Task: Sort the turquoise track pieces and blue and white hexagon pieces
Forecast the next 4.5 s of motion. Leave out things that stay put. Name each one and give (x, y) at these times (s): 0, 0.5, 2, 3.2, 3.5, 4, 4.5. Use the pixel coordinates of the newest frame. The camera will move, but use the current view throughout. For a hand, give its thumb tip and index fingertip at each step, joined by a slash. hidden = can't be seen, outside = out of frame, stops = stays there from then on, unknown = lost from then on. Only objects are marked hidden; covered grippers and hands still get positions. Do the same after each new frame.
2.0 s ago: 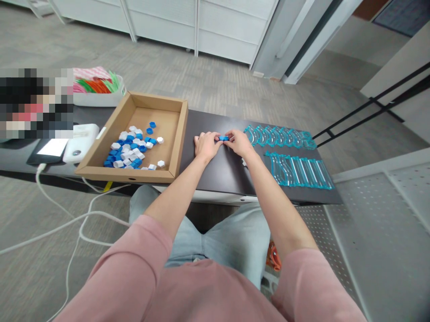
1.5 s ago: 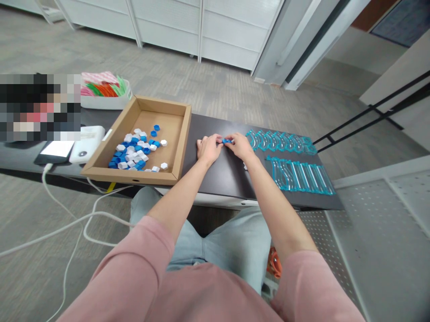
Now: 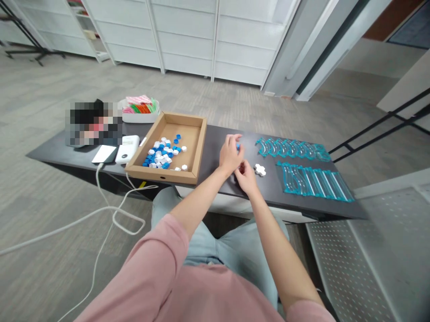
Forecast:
white hexagon piece: hidden hidden (230, 174) (260, 177) stops
left hand: (239, 144)/(243, 135) (184, 146)/(181, 140) (226, 178)/(230, 164) (226, 171)/(228, 166) (227, 172)/(228, 168) stops
right hand: (232, 167)/(235, 165) (233, 165)/(233, 164) (239, 164)/(237, 161) (257, 176)/(259, 177) stops

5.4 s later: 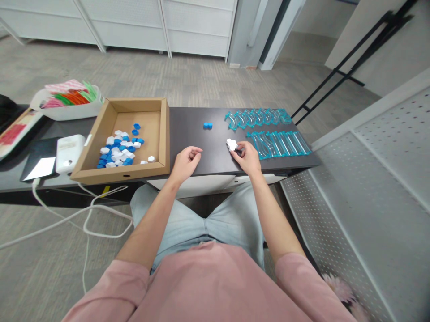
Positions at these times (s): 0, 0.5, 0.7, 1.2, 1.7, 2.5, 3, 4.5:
left hand: (200, 154)/(202, 153) (200, 154)/(202, 153) (200, 154)/(202, 153) (199, 154)/(202, 153) (199, 154)/(202, 153) (165, 143)/(169, 139) (139, 147)/(138, 144) (212, 159)/(212, 158)

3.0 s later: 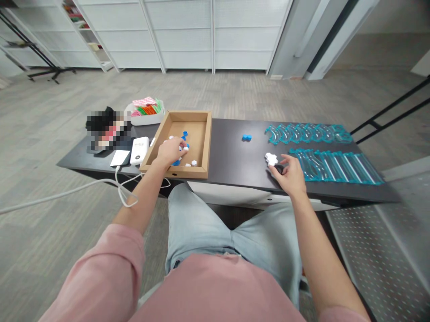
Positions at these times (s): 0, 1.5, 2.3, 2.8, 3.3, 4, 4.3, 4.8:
white hexagon piece: hidden (247, 169) (248, 170) (248, 170) (278, 167) stops
left hand: (185, 152)/(185, 149) (249, 171)/(249, 170) (241, 162)/(245, 163) (238, 164)/(242, 163) stops
right hand: (270, 166)/(279, 156) (270, 166)/(276, 157) (271, 167)/(275, 159) (245, 173)/(246, 168) (276, 170)/(276, 167) stops

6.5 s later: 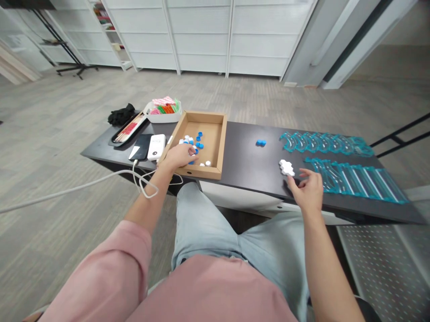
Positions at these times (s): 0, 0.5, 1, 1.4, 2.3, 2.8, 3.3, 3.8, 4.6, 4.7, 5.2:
blue hexagon piece: hidden hidden (253, 162) (255, 167) (258, 175) (257, 172) stops
left hand: (195, 160)/(193, 157) (198, 152)/(197, 148) (252, 165)/(255, 156) (257, 172)/(255, 166) (256, 178)/(257, 171) (258, 176)/(256, 171) stops
right hand: (288, 177)/(298, 171) (289, 177)/(297, 172) (289, 177)/(297, 171) (283, 178)/(284, 175) (254, 174)/(256, 174) (317, 182)/(336, 175) (319, 185)/(340, 183) (318, 184)/(339, 183) unknown

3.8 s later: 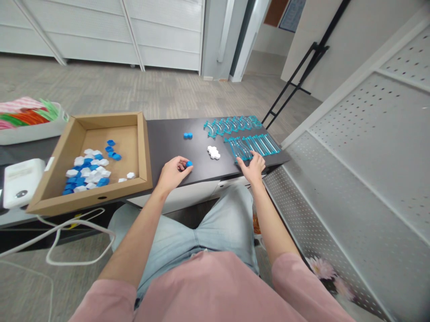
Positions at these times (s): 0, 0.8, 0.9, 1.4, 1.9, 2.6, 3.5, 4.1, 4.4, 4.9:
blue hexagon piece: (189, 164) (188, 163) (189, 163) (187, 162) (189, 163) (187, 160) (187, 160) (189, 159) (189, 158) (199, 135)
left hand: (192, 167)/(189, 164) (191, 166)/(189, 164) (191, 166)/(189, 164) (192, 165)/(188, 164) (192, 165)/(187, 163) (190, 163)/(188, 160) (187, 164)/(188, 156) (187, 167)/(186, 165) (192, 172)/(189, 176) (200, 171)/(199, 175)

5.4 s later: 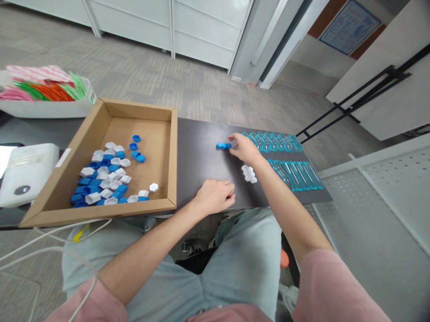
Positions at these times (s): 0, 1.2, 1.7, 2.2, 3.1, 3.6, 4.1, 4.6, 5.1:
blue hexagon piece: (140, 158) (140, 158) (141, 157) (148, 145) (233, 139) (233, 143) (230, 142) stops
left hand: (231, 195)/(227, 197) (234, 194)/(230, 196) (233, 196)/(229, 197) (238, 192)/(236, 187) (231, 193)/(228, 195) stops
right hand: (232, 149)/(226, 140) (211, 147)/(209, 139) (137, 159)/(142, 154) (150, 148)/(151, 144) (234, 141)/(231, 138) (236, 143)/(232, 141) (233, 142)/(228, 141) (232, 143)/(226, 140) (230, 140)/(228, 140)

